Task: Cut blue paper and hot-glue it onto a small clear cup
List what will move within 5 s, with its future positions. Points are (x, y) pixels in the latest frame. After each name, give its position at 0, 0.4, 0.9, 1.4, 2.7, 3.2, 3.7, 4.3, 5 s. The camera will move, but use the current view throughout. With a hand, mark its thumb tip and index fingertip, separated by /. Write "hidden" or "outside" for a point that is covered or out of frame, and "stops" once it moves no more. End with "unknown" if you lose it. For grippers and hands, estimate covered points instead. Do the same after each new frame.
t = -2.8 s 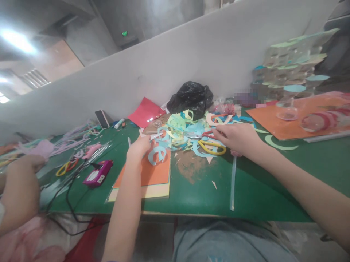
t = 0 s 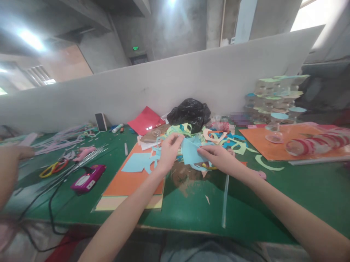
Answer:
light blue paper piece: (192, 151) (186, 148) (189, 143) (194, 145) (197, 146) (197, 146) (197, 145) (197, 142) (197, 141)
left hand: (184, 136)/(184, 141) (176, 133)/(177, 134) (188, 139)/(185, 144) unknown
right hand: (197, 150)/(207, 162) (197, 150)/(203, 165) (206, 146)/(198, 141) (204, 151)/(200, 153) (200, 145)/(204, 151) unknown

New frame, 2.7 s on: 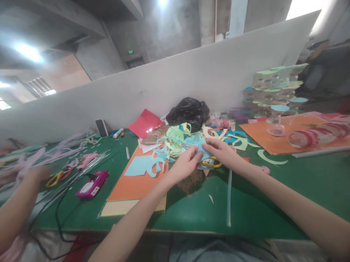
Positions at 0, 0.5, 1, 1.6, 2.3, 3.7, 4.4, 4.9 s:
left hand: (203, 152)/(199, 159) (203, 153)/(199, 158) (203, 152)/(197, 159) (199, 148)/(194, 156) (198, 148)/(192, 155) (196, 146)/(190, 154) (195, 146)/(192, 153) (196, 147)/(189, 155)

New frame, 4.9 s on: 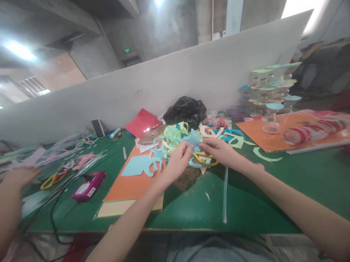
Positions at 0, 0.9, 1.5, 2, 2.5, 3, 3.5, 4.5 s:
light blue paper piece: (192, 140) (196, 146) (195, 144) (192, 141) (194, 149) (192, 144) (186, 140) (175, 136)
left hand: (192, 146)/(186, 154) (197, 148)/(191, 151) (194, 146)/(194, 154) (195, 148)/(197, 149) (193, 144)/(194, 148) (192, 143)/(186, 139) (189, 140)/(186, 146) (179, 137)/(178, 141)
right hand: (197, 144)/(207, 153) (198, 141)/(206, 150) (200, 143)/(204, 149) (199, 147)/(200, 153) (197, 148)/(205, 156) (199, 143)/(208, 153) (198, 147)/(205, 157) (201, 150)/(203, 145)

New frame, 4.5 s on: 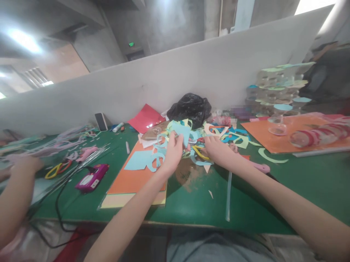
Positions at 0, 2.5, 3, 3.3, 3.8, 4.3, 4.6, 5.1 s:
light blue paper piece: (180, 132) (176, 127) (175, 127) (179, 124) (174, 126) (171, 125) (179, 119) (178, 122)
yellow-handled scissors: (200, 152) (202, 146) (199, 150) (200, 148) (201, 146) stops
left hand: (185, 133)/(183, 138) (174, 131)/(172, 132) (175, 130)/(172, 133) (178, 131)/(176, 130) (183, 132)/(180, 136) (180, 132)/(178, 136) (181, 132)/(181, 136) (184, 132)/(182, 137)
right hand: (204, 147)/(206, 143) (196, 151)/(206, 157) (194, 152)/(205, 158) (192, 153)/(204, 156) (195, 150)/(205, 155) (191, 152)/(203, 155) stops

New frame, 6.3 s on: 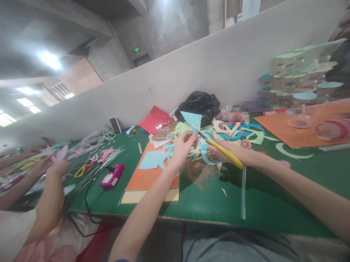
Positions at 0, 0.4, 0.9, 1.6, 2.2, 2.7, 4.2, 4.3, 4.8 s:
light blue paper piece: (192, 121) (191, 120) (189, 122) (191, 124) (191, 127) (192, 128) (195, 130) stops

